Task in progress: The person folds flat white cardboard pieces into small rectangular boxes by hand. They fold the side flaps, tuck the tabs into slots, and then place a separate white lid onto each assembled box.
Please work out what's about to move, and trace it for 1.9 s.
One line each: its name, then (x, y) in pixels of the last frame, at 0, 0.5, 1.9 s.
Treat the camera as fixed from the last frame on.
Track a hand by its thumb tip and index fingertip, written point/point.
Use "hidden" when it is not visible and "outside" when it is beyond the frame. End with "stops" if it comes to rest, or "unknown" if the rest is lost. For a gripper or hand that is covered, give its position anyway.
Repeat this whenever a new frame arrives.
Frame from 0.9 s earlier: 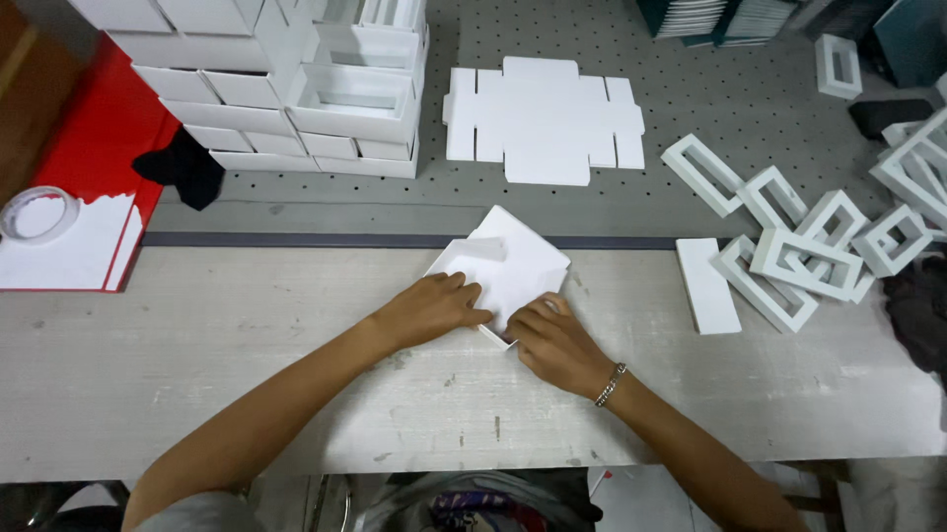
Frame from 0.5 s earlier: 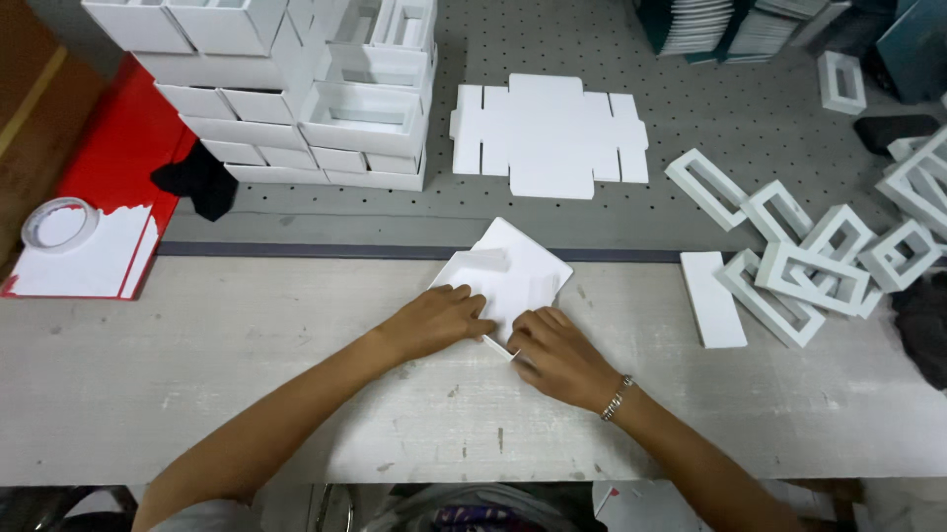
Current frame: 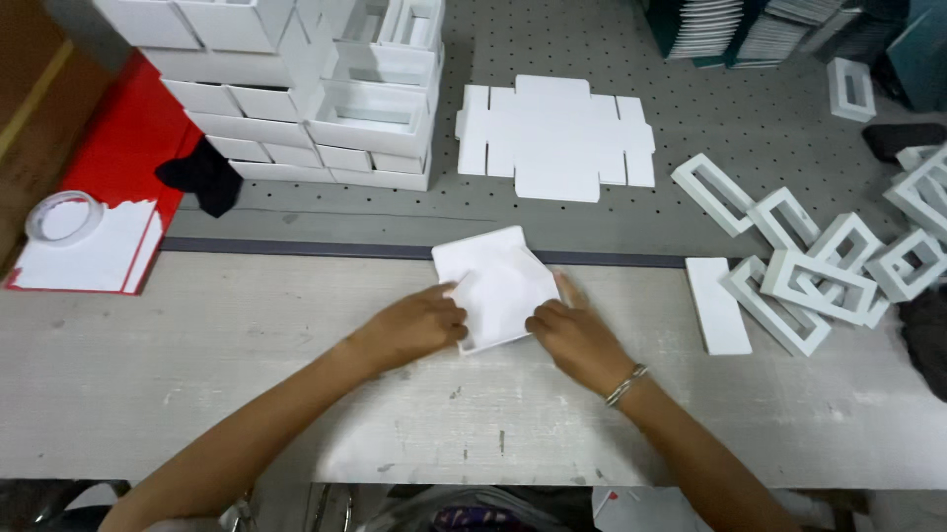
partly folded white cardboard box: (496, 290) (501, 293) (522, 315)
left hand: (460, 350)/(460, 336) (481, 348)/(483, 343) (534, 430)/(526, 382)
right hand: (535, 339)/(529, 334) (503, 368)/(500, 363) (536, 399)/(534, 387)

